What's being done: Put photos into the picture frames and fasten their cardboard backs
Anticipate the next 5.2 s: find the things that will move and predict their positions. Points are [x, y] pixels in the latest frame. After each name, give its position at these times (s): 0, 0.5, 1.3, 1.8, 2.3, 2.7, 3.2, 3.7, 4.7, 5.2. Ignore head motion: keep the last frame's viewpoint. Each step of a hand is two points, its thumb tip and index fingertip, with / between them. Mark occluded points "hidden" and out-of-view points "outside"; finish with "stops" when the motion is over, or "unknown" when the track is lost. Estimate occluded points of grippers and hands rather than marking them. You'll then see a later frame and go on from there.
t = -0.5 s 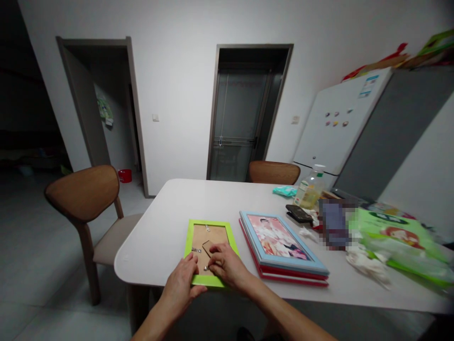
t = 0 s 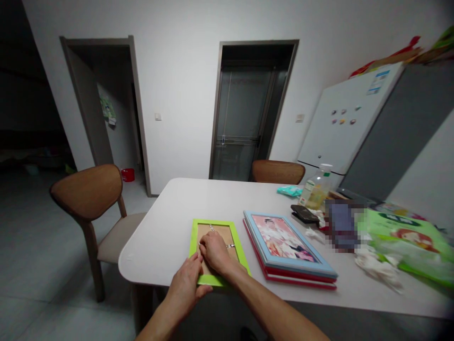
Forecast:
brown cardboard frame back with stand: [218, 250] [217, 250] [216, 251] [218, 252] [202, 242] [165, 249] [161, 251] stops
photo of a girl with beige paper insert: hidden hidden hidden hidden hidden [217, 250] [217, 245] [195, 237] [185, 244] [189, 250]
left hand: [205, 289]/[206, 258] [206, 291]/[205, 260] [208, 290]/[207, 260] [207, 284]/[202, 256] [189, 246]/[186, 236] [151, 251]/[150, 242] [194, 262]/[193, 244] [185, 241]/[187, 226] [166, 248]/[166, 243] [171, 262]/[171, 252]

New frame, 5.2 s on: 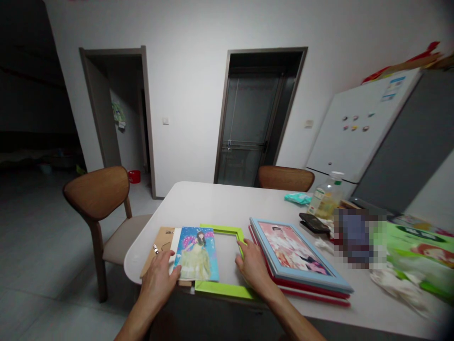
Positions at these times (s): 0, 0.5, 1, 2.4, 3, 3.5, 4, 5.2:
brown cardboard frame back with stand: [166, 254] [166, 254] [166, 254] [166, 254] [170, 253] [166, 256] [220, 255] [225, 252]
photo of a girl with beige paper insert: [194, 253] [194, 251] [188, 232] [225, 253] [224, 256] [226, 256] hidden hidden
left hand: [176, 264]/[176, 254] [187, 282]/[196, 257] [184, 239]/[186, 234] [212, 275]/[212, 261] [166, 283]/[166, 260] [155, 285]/[161, 264] [215, 283]/[215, 262] [218, 289]/[219, 277]
right hand: [241, 255]/[237, 242] [210, 249]/[210, 232] [210, 238]/[208, 236] [235, 246]/[239, 248] [223, 251]/[224, 245] [174, 276]/[171, 257] [238, 269]/[228, 261] [236, 250]/[237, 252]

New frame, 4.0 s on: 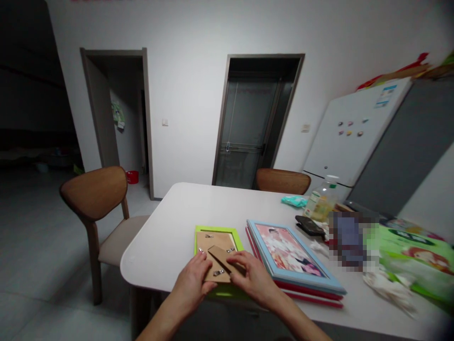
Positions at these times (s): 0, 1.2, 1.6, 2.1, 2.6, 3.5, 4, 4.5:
left hand: [211, 284]/[212, 264] [214, 291]/[215, 279] [213, 294]/[214, 270] [215, 296]/[215, 273] [214, 296]/[214, 272] [214, 294]/[214, 272] [213, 296]/[214, 273] [213, 304]/[213, 275]
right hand: [234, 271]/[224, 263] [233, 253]/[234, 254] [235, 255]/[235, 257] [226, 282]/[220, 282] [228, 286]/[221, 289] [208, 262]/[208, 263] [212, 253]/[207, 248] [215, 235]/[214, 237]

